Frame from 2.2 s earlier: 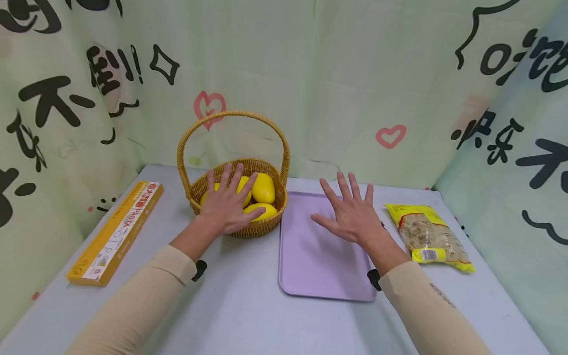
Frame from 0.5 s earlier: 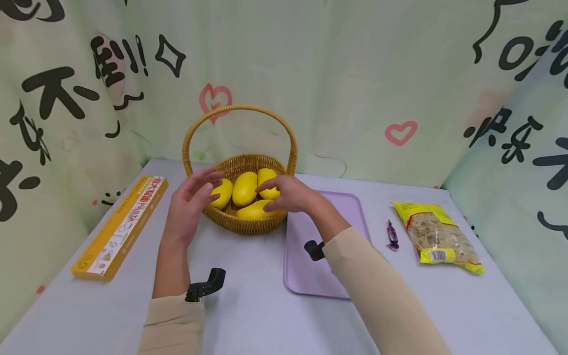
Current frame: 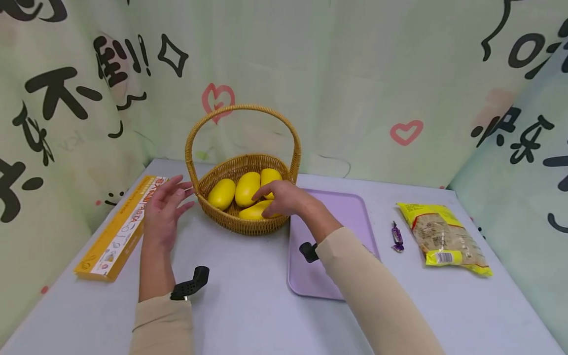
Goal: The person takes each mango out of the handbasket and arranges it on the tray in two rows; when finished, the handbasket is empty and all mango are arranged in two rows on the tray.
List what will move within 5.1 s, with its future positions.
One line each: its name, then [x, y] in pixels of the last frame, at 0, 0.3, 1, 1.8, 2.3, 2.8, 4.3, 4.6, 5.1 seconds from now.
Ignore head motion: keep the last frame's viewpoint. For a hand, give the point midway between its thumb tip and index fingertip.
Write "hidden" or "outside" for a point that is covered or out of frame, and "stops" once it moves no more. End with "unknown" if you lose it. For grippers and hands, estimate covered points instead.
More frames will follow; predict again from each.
yellow mango: [257, 211] [255, 210] [255, 206] [259, 185] [274, 180] [303, 187] [314, 206] [313, 205] [310, 203]
left hand: [194, 182] [198, 188] [208, 190] stops
right hand: [266, 207] [266, 210] [264, 209] [265, 189] [278, 183] [305, 186] [321, 199] [316, 198] [314, 196]

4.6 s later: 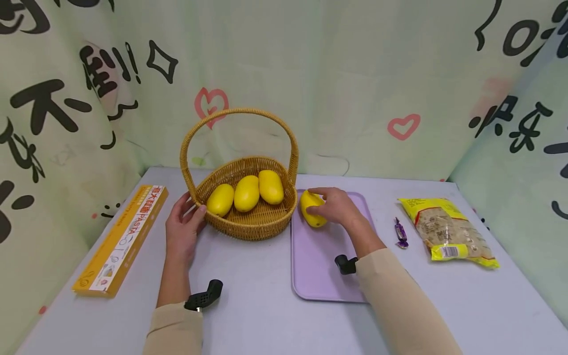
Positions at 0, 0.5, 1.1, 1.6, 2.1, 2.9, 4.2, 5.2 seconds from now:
yellow mango: [271, 187] [271, 187] [271, 187] [271, 187] [271, 187] [264, 187] [266, 188] [260, 177]
right hand: [316, 199] [313, 196] [316, 189] [300, 178] [269, 179] [261, 178] [271, 189] [270, 177]

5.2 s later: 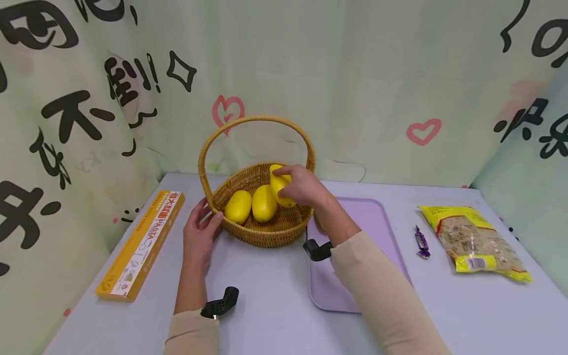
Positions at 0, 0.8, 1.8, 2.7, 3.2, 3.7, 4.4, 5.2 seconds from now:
yellow mango: [282, 185] [296, 192] [330, 197] [366, 202] [366, 210] stops
right hand: [285, 183] [299, 190] [335, 199] [368, 201] [370, 209] [365, 210] [365, 205] [366, 202]

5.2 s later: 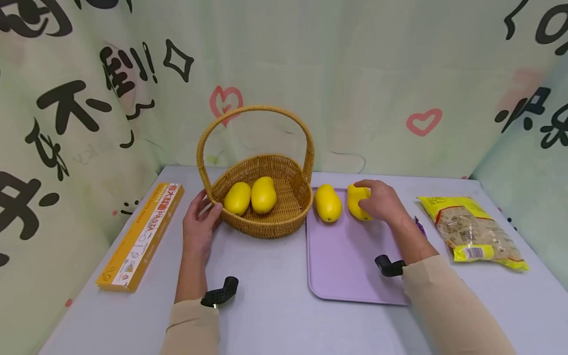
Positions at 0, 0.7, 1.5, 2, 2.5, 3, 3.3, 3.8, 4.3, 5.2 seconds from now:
yellow mango: [264, 195] [264, 195] [264, 195] [264, 195] [264, 195] [263, 196] [265, 191] [271, 181] [271, 174] [294, 191]
right hand: [365, 194] [338, 166] [294, 169] [284, 171] [273, 178] [266, 186] [269, 180] [274, 172] [275, 165] [300, 182]

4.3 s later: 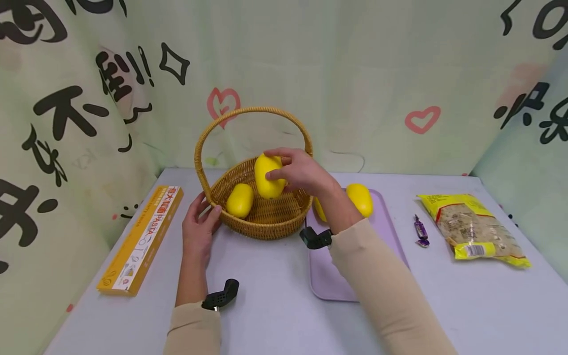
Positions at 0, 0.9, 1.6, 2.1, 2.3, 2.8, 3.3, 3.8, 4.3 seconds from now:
yellow mango: [269, 176] [293, 193] [318, 210] [333, 231] [333, 242] [333, 252] [331, 252] [331, 253] [330, 247]
right hand: [273, 166] [298, 183] [322, 202] [335, 221] [335, 230] [333, 241] [332, 241] [335, 238] [331, 218]

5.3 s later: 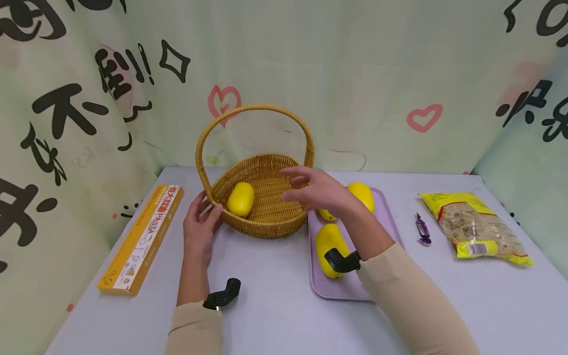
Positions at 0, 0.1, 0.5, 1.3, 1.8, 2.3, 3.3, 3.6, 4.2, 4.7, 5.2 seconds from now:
yellow mango: [240, 199] [240, 199] [240, 199] [240, 199] [241, 200] [244, 198] [258, 186] [269, 183] [290, 189] [303, 192] [314, 197]
right hand: [288, 185] [284, 182] [271, 177] [260, 176] [248, 187] [249, 188] [265, 178] [275, 174] [295, 180] [310, 183] [321, 189]

